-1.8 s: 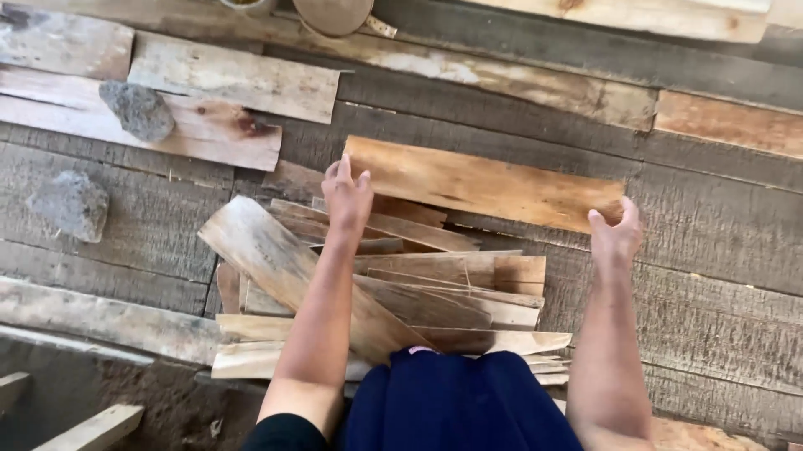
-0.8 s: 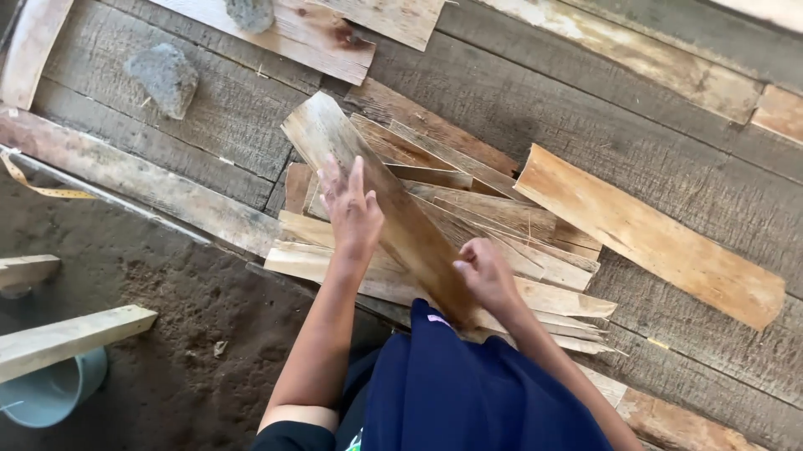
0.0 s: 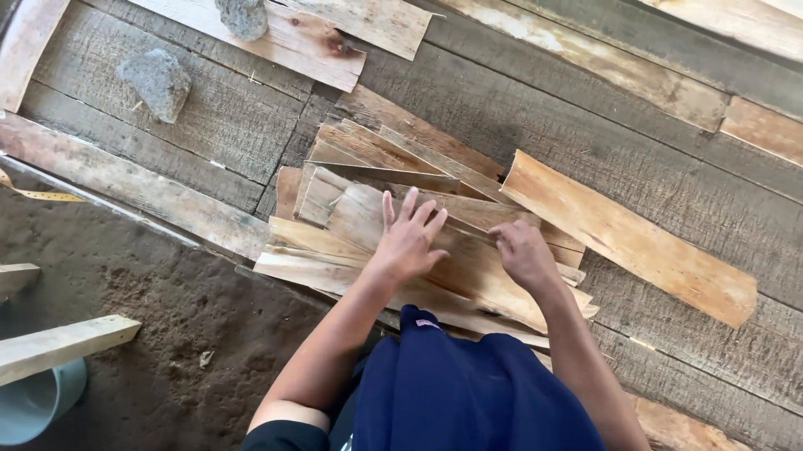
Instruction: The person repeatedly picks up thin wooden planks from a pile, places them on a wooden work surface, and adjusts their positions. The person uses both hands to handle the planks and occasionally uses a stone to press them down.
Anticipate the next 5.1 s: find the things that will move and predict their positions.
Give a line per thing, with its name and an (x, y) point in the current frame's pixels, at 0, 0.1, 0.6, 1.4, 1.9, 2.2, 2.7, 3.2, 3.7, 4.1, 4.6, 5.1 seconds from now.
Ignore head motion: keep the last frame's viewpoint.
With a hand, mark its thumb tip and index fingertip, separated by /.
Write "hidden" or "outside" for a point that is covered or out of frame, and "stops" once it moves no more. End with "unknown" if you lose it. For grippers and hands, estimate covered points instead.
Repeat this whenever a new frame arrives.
long brown plank with whitish end: (445, 257) (444, 254) (438, 256) (448, 239) (448, 239) (448, 239) (448, 239) (448, 239) hidden hidden hidden hidden
brown plank with dark stained end: hidden hidden (450, 224) (455, 164) (496, 211) (506, 212) (444, 169) (472, 114) (553, 107) (554, 89) (546, 81) (543, 82)
short rough grey-brown plank: hidden hidden hidden (492, 201) (509, 234) (518, 250) (438, 252) stops
left hand: (448, 258)/(445, 214) (444, 264)/(446, 219) (427, 270)/(438, 255) (430, 220)/(423, 197) (408, 174)/(404, 177) (421, 176)/(415, 176) (321, 101)/(329, 104) (303, 72)/(308, 74) (418, 72)/(419, 70) (462, 70)/(451, 45) (487, 87)/(478, 53) (468, 74)/(463, 44)
right hand: (499, 245)/(492, 236) (502, 250)/(494, 246) (473, 231)/(477, 207) (527, 210)/(527, 197) (559, 230)/(555, 220) (528, 240)/(540, 205) (500, 262)/(509, 238) (616, 202)/(619, 191) (661, 159)/(677, 149) (646, 140)/(669, 141) (639, 119)/(664, 118) (638, 127)/(665, 119)

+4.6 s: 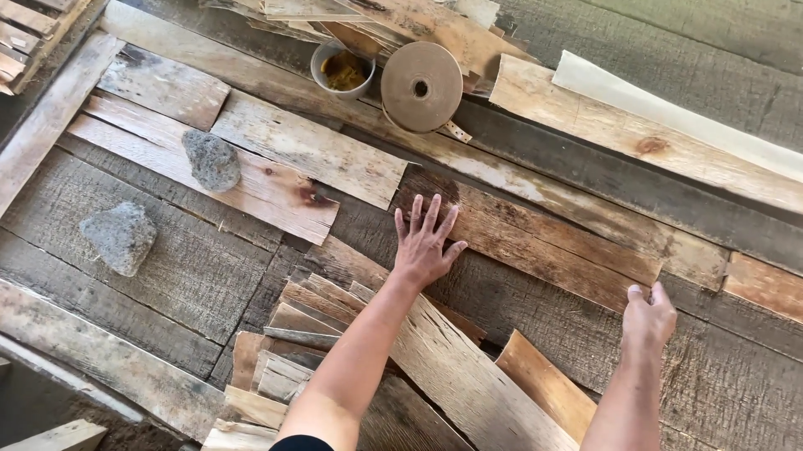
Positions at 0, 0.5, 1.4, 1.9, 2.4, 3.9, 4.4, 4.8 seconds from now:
brown plank with dark stained end: (527, 239) (525, 236) (510, 235) (510, 236) (512, 238) (521, 238) stops
left hand: (465, 243)/(456, 205) (445, 227)/(439, 197) (437, 221)/(409, 188) (438, 220)/(410, 187) (437, 223)/(410, 187) (413, 183)/(404, 159) (417, 183)/(409, 155) (418, 183)/(412, 159)
right hand: (631, 290)/(659, 287) (631, 290)/(660, 280) (618, 289)/(643, 283) (618, 291)/(642, 283) (619, 292)/(643, 283) (611, 285)/(644, 280) (613, 284)/(644, 282) (614, 289)/(651, 280)

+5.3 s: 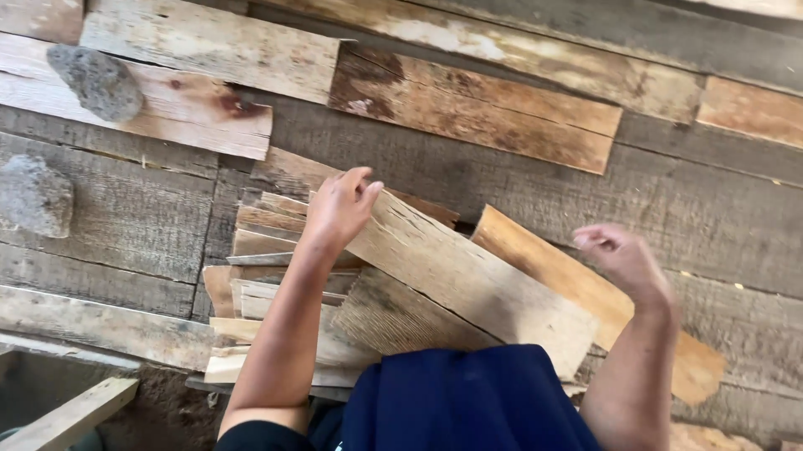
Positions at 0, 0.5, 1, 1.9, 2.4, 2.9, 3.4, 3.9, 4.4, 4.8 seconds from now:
pale plank with cracked end: (467, 276) (471, 249) (500, 194) (659, 215) (726, 194) (722, 172) (710, 168) (718, 167) (725, 166) (725, 166)
left hand: (378, 184)/(369, 173) (352, 208)/(351, 190) (339, 182)/(330, 160) (534, 210)/(530, 197) (589, 188)/(587, 162) (612, 159)/(628, 136) (624, 174)/(627, 138) stops
right hand: (581, 242)/(575, 237) (602, 297)/(599, 277) (630, 240)/(642, 222) (745, 281)/(735, 275) (786, 239)/(787, 235) (760, 201)/(768, 200) (748, 198)/(747, 202) (780, 197)/(762, 212) stops

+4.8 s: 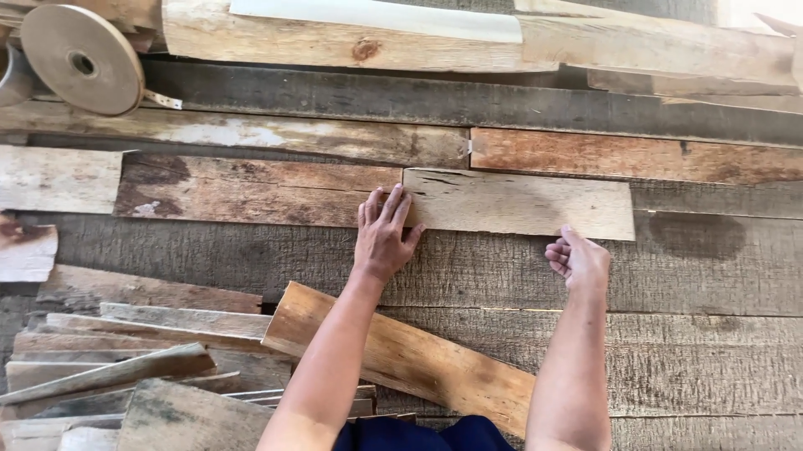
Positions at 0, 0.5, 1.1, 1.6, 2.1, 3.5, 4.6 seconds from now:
left hand: (423, 228)/(408, 197) (425, 226)/(411, 195) (424, 227)/(409, 197) (425, 228)/(409, 195) (390, 287)/(382, 265) (428, 224)/(409, 186) (431, 225)/(410, 190)
right hand: (568, 226)/(562, 243) (525, 211)/(550, 194) (523, 212)/(551, 195) (521, 209)/(551, 193) (506, 252)/(524, 226) (598, 212)/(619, 210) (472, 191)/(475, 176)

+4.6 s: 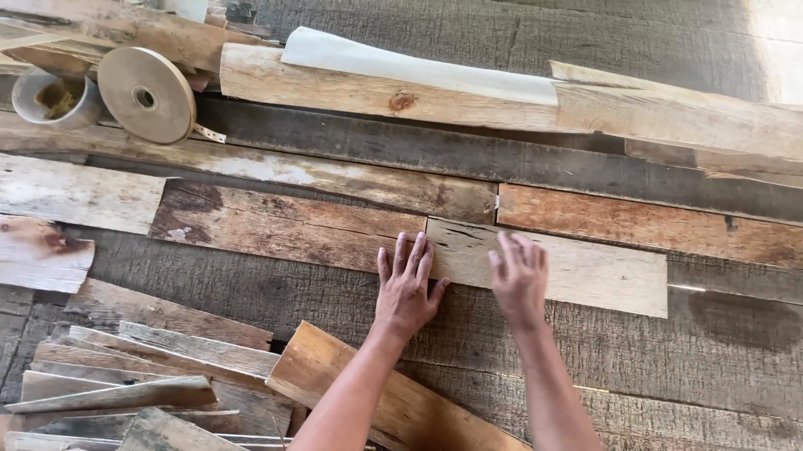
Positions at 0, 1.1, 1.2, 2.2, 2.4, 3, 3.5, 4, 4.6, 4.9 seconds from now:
short rough grey-brown plank: (176, 433) (176, 433) (176, 433) (176, 433) (176, 433) outside outside outside stops
bunch of mixed brown planks: (157, 345) (157, 345) (157, 345) (157, 345) (157, 345) (157, 345) (157, 345) (157, 345) (134, 367) (130, 385)
narrow weathered grey plank: (115, 396) (115, 396) (115, 396) (115, 396) (115, 396) (122, 398) (137, 414) (167, 419) (157, 450) outside
left hand: (449, 283)/(430, 244) (451, 283)/(431, 245) (450, 286)/(431, 246) (153, 429)/(131, 404) (107, 424)/(84, 394) (101, 395)/(112, 386) (108, 409)/(140, 387) (128, 420)/(146, 407) outside/(126, 448) outside
right hand: (494, 252)/(499, 236) (486, 244)/(489, 232) (491, 259)/(493, 248) (393, 449)/(392, 412) outside/(269, 417) outside outside (228, 370)/(220, 350) (172, 401)/(216, 367) (178, 412)/(205, 386)

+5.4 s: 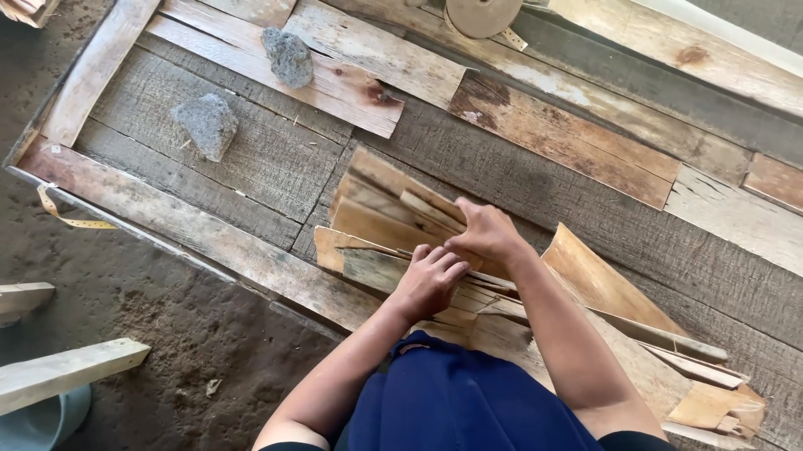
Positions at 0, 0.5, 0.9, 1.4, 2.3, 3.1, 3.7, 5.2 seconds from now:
bunch of mixed brown planks: (427, 219) (497, 99) (625, 198) (650, 353) (758, 382) stops
short tan rectangular plank: (389, 233) (437, 89) (583, 223) (620, 372) (674, 381) (708, 381) (646, 336) (768, 408)
left hand: (458, 272)/(466, 269) (468, 268)/(472, 257) (537, 275)/(525, 275) (584, 253)/(591, 242) (623, 275)/(608, 271) (648, 347)/(616, 308) (594, 301)/(592, 290) (737, 387)/(704, 335)
right hand: (445, 247)/(452, 216) (553, 138)/(620, 138) (691, 304)/(742, 290) (701, 384)/(701, 348) (658, 425)/(662, 385) (800, 428)/outside outside outside

